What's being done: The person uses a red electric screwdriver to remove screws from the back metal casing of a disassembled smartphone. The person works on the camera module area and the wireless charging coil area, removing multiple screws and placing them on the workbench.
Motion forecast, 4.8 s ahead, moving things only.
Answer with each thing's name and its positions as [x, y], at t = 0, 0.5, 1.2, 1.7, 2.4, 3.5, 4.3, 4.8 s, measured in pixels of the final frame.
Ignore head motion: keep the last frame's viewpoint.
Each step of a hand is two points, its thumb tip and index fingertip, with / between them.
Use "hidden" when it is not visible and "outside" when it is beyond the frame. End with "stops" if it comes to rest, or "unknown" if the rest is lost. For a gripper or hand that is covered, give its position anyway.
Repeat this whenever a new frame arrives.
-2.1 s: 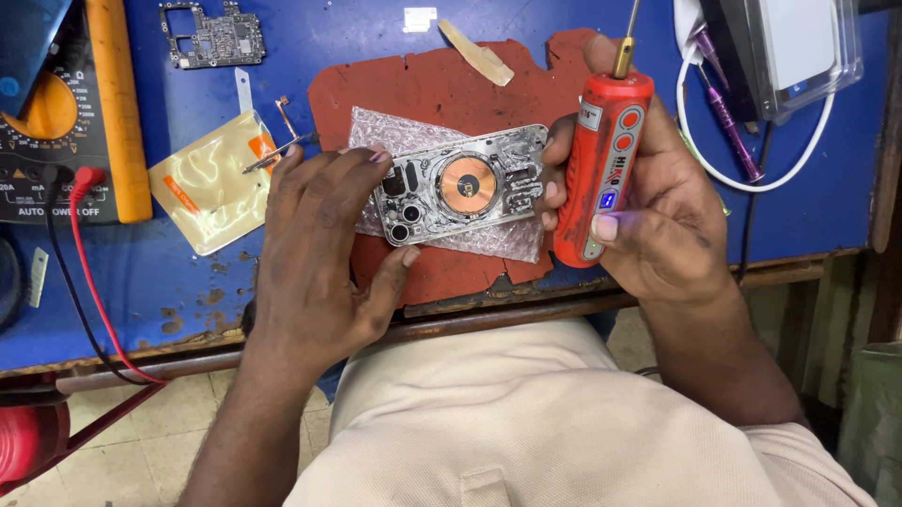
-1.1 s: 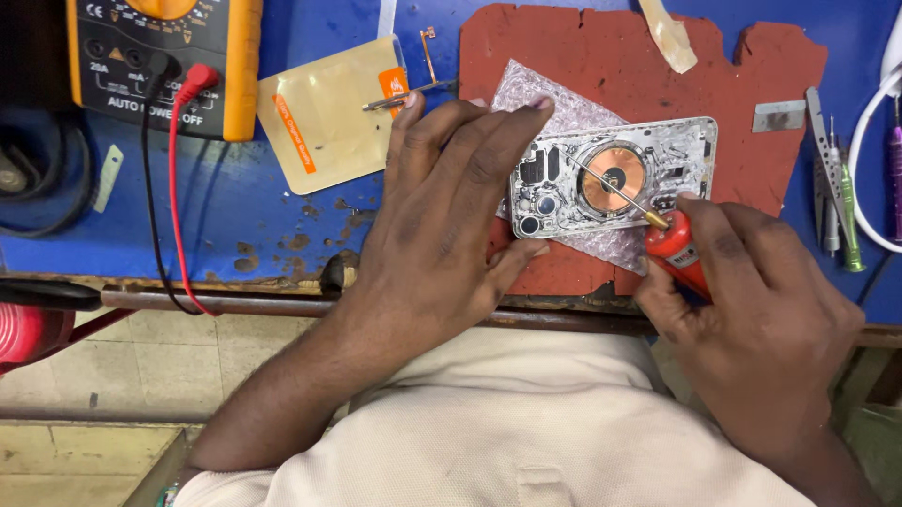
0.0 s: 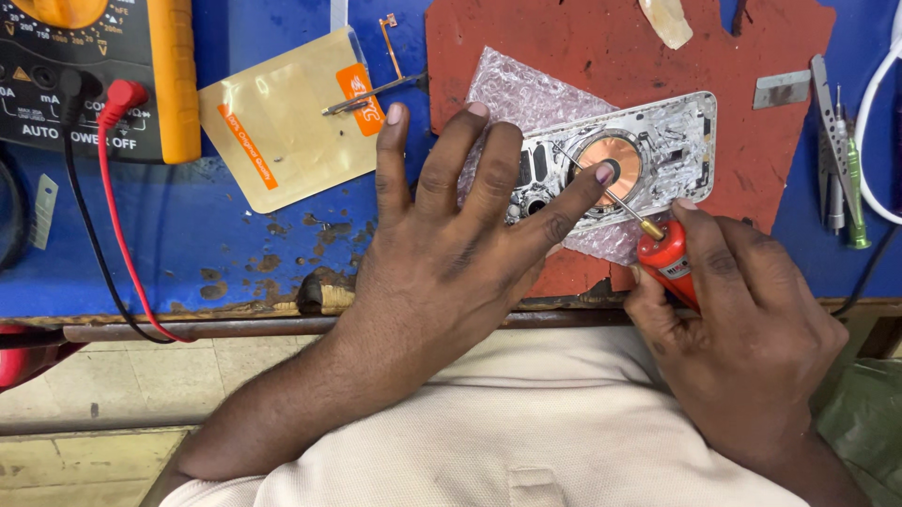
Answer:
red electric screwdriver: [669, 259] [669, 262] [673, 258] [672, 261] [688, 254] [679, 258] stops
left hand: [548, 241]/[602, 174] [546, 246]/[601, 178] [553, 239]/[604, 177] [548, 241]/[605, 178] [574, 236]/[623, 167] [566, 232]/[623, 176] stops
right hand: [635, 271]/[685, 208] [634, 272]/[684, 209] [640, 271]/[689, 210] [637, 272]/[685, 208] [649, 267]/[708, 203] [644, 267]/[696, 203] stops

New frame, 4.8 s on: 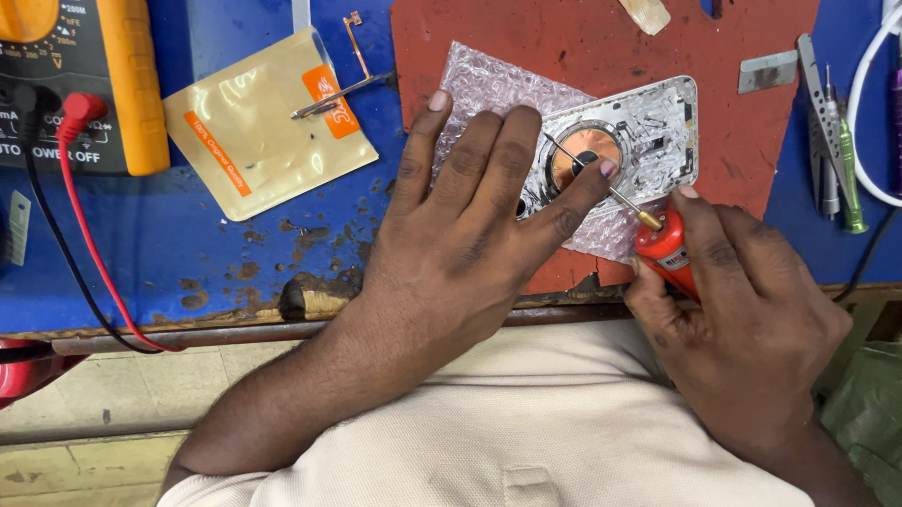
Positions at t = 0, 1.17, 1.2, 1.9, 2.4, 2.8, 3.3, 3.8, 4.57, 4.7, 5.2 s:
red electric screwdriver: [668, 251] [666, 257] [665, 256] [661, 261] [657, 261] [656, 261] [650, 259] [645, 259] [665, 268] stops
left hand: [545, 230]/[606, 164] [535, 234]/[584, 175] [535, 233]/[583, 175] [528, 243]/[577, 183] [522, 242]/[564, 195] [520, 244]/[563, 197] [523, 243]/[561, 198] [519, 246]/[559, 201] [524, 249]/[566, 208] [531, 252]/[566, 210] [537, 254]/[572, 210]
right hand: [635, 262]/[686, 194] [633, 272]/[681, 202] [632, 273]/[681, 202] [638, 277]/[672, 208] [634, 276]/[665, 211] [633, 279]/[666, 211] [628, 273]/[661, 207] [625, 276]/[658, 209] [649, 285]/[674, 220] stops

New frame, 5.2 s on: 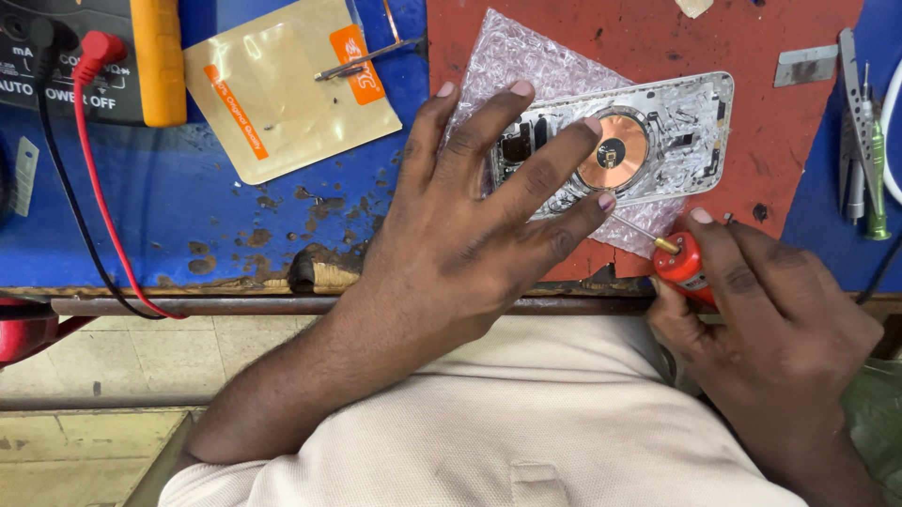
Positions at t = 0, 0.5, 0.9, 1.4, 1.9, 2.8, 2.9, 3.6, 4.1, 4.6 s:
left hand: [556, 247]/[594, 204] [538, 235]/[604, 197] [542, 236]/[605, 205] [561, 251]/[597, 208] [574, 258]/[601, 207] [570, 257]/[602, 214] [572, 259]/[599, 216] [569, 248]/[597, 215] stops

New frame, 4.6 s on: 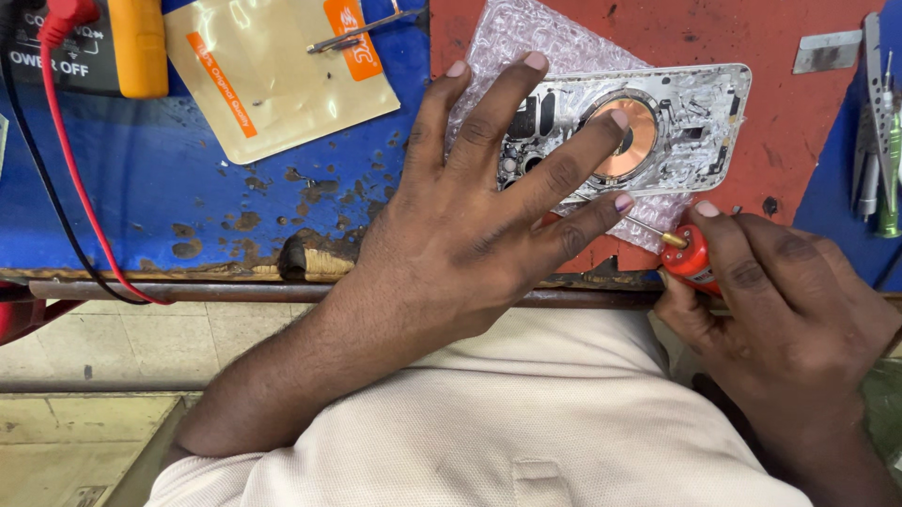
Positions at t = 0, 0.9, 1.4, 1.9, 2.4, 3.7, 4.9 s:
red electric screwdriver: [688, 259] [686, 258] [649, 356] [706, 359] [780, 260] [763, 260] [722, 265]
disassembled smartphone with copper coil: [622, 137] [621, 137] [609, 137] [609, 137] [609, 137] [602, 145] [613, 146]
left hand: [571, 239]/[608, 209] [571, 236]/[612, 205] [504, 275]/[503, 283] [261, 294]/[239, 268] [517, 219]/[501, 80] [524, 221]/[534, 65] [537, 221]/[548, 65]
right hand: [669, 274]/[706, 215] [664, 278]/[701, 210] [631, 389]/[622, 306] [673, 380]/[689, 308] [753, 268]/[800, 210] [749, 249]/[775, 213] [701, 266]/[737, 219]

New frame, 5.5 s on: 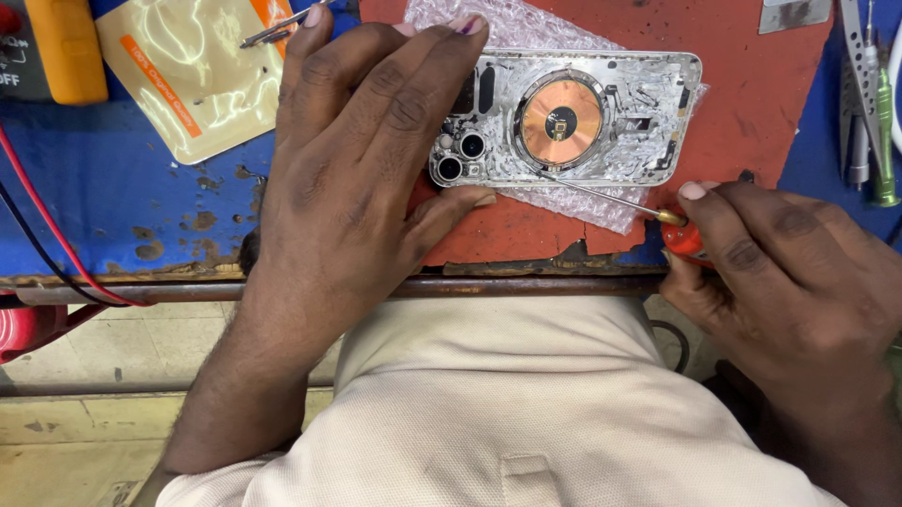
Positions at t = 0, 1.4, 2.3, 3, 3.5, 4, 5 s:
red electric screwdriver: [685, 239] [582, 364] [596, 358] [642, 279] [649, 291] [638, 302] [632, 299]
disassembled smartphone with copper coil: [561, 121] [553, 132] [553, 132] [556, 126] [573, 124] [566, 105] [574, 101]
bubble wrap sheet: [537, 108] [537, 108] [537, 108] [537, 108] [532, 108] [523, 100] [527, 87]
left hand: [494, 204]/[465, 51] [402, 316]/[418, 319] [192, 308]/[217, 281] [444, 209]/[436, 41] [468, 206]/[466, 70] [530, 215]/[478, 123] [535, 219]/[476, 130]
right hand: [671, 240]/[694, 194] [575, 400]/[549, 330] [585, 384]/[568, 317] [613, 296]/[635, 225] [618, 299]/[640, 231] [615, 320]/[641, 253] [612, 328]/[645, 255]

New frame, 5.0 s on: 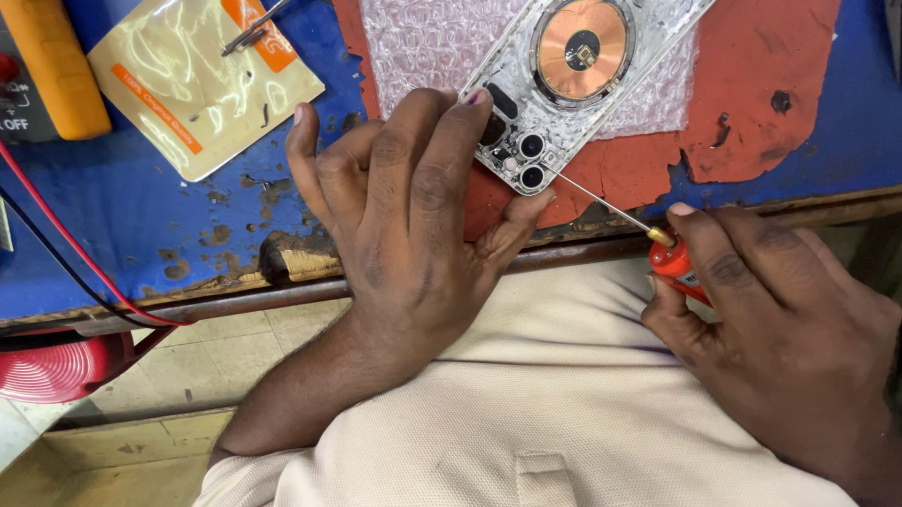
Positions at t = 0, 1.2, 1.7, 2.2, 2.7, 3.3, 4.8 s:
red electric screwdriver: [676, 263] [684, 262] [674, 256] [663, 250] [670, 237] [722, 245] [800, 193]
disassembled smartphone with copper coil: [582, 49] [583, 50] [583, 48] [583, 50] [581, 56] [580, 56] [566, 74]
bubble wrap sheet: [530, 42] [530, 42] [530, 42] [530, 42] [530, 42] [530, 42] [488, 81]
left hand: [555, 188]/[472, 101] [549, 188]/[474, 101] [548, 185]/[472, 101] [544, 191]/[471, 103] [540, 191]/[464, 103] [541, 194]/[463, 105] [560, 252]/[486, 185]
right hand: [657, 297]/[687, 213] [664, 285]/[684, 205] [658, 276]/[682, 204] [650, 276]/[675, 199] [653, 253]/[662, 178] [694, 258]/[719, 181] [733, 198]/[792, 125]

